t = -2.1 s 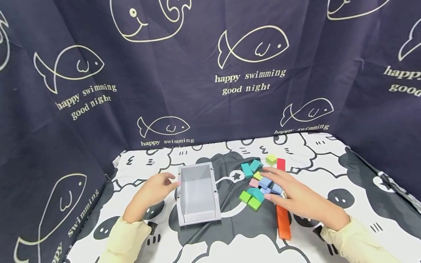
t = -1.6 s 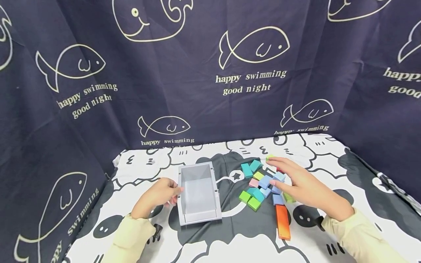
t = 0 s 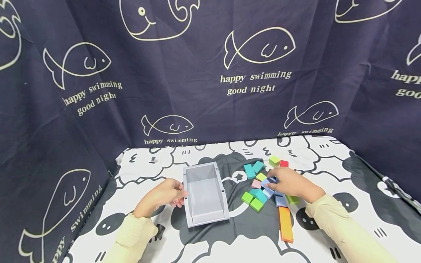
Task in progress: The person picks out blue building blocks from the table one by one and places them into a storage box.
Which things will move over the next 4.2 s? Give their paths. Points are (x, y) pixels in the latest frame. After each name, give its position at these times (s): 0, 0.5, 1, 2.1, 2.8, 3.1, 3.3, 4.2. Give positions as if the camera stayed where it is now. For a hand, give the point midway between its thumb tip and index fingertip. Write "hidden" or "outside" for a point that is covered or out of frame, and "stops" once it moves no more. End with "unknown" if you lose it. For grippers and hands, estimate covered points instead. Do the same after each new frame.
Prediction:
long light blue block: (268, 183) (268, 182) (268, 182) (269, 180) (262, 176) (258, 175) (251, 176) (209, 187)
right hand: (271, 183) (269, 184) (268, 185) (269, 182) (263, 175) (259, 175) (252, 176) (209, 188)

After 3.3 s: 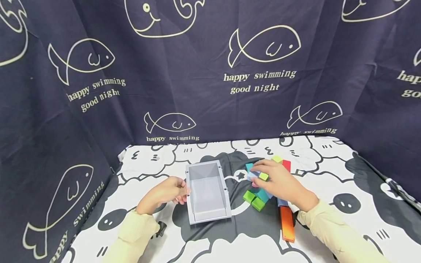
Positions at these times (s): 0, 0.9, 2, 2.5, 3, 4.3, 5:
long light blue block: (254, 175) (211, 185) (200, 194) (201, 197) (201, 197) (204, 194) (204, 194)
right hand: (255, 175) (211, 187) (202, 196) (205, 200) (206, 201) (205, 190) (232, 179)

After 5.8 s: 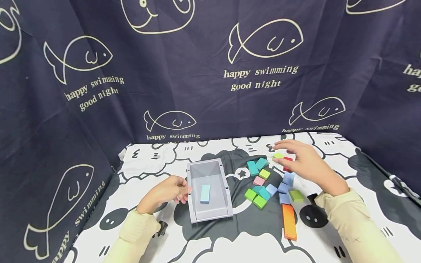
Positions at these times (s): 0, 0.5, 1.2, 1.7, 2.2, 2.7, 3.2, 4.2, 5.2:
pale blue cube block: (288, 179) (288, 179) (287, 178) (287, 178) (287, 178) (287, 177) (287, 178) (286, 176) (271, 165)
right hand: (279, 155) (291, 165) (291, 178) (290, 179) (290, 179) (290, 179) (291, 179) (289, 179) (274, 164)

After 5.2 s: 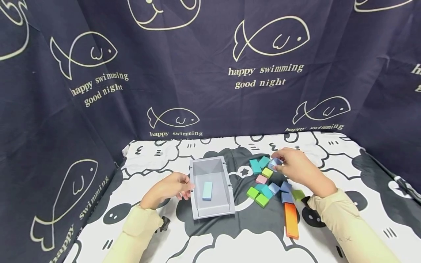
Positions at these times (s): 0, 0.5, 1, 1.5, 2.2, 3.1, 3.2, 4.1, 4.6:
pale blue cube block: (275, 164) (261, 160) (238, 163) (225, 167) (212, 180) (213, 192) (213, 193) (216, 197) (216, 197)
right hand: (277, 163) (263, 161) (241, 163) (226, 169) (213, 182) (217, 196) (219, 197) stops

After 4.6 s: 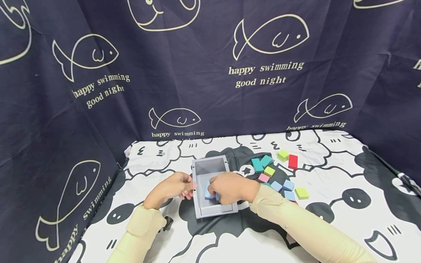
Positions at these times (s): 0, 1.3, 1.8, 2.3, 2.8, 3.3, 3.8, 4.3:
right hand: (223, 197) (217, 189) (228, 177) (247, 168) (260, 166) (272, 168) (282, 176) (288, 184)

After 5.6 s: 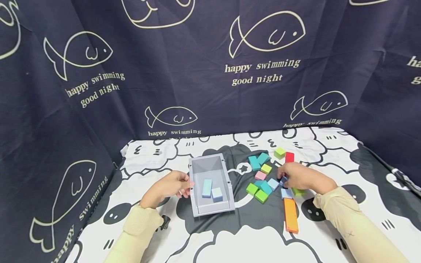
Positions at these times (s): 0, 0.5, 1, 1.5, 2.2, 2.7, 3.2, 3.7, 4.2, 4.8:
small blue cube block: (284, 180) (282, 176) (280, 173) (279, 170) (272, 163) (265, 162) (256, 161) (243, 167) (228, 174) (218, 175)
right hand: (286, 184) (284, 178) (282, 174) (281, 172) (275, 164) (268, 162) (259, 161) (244, 166) (230, 176) (220, 178)

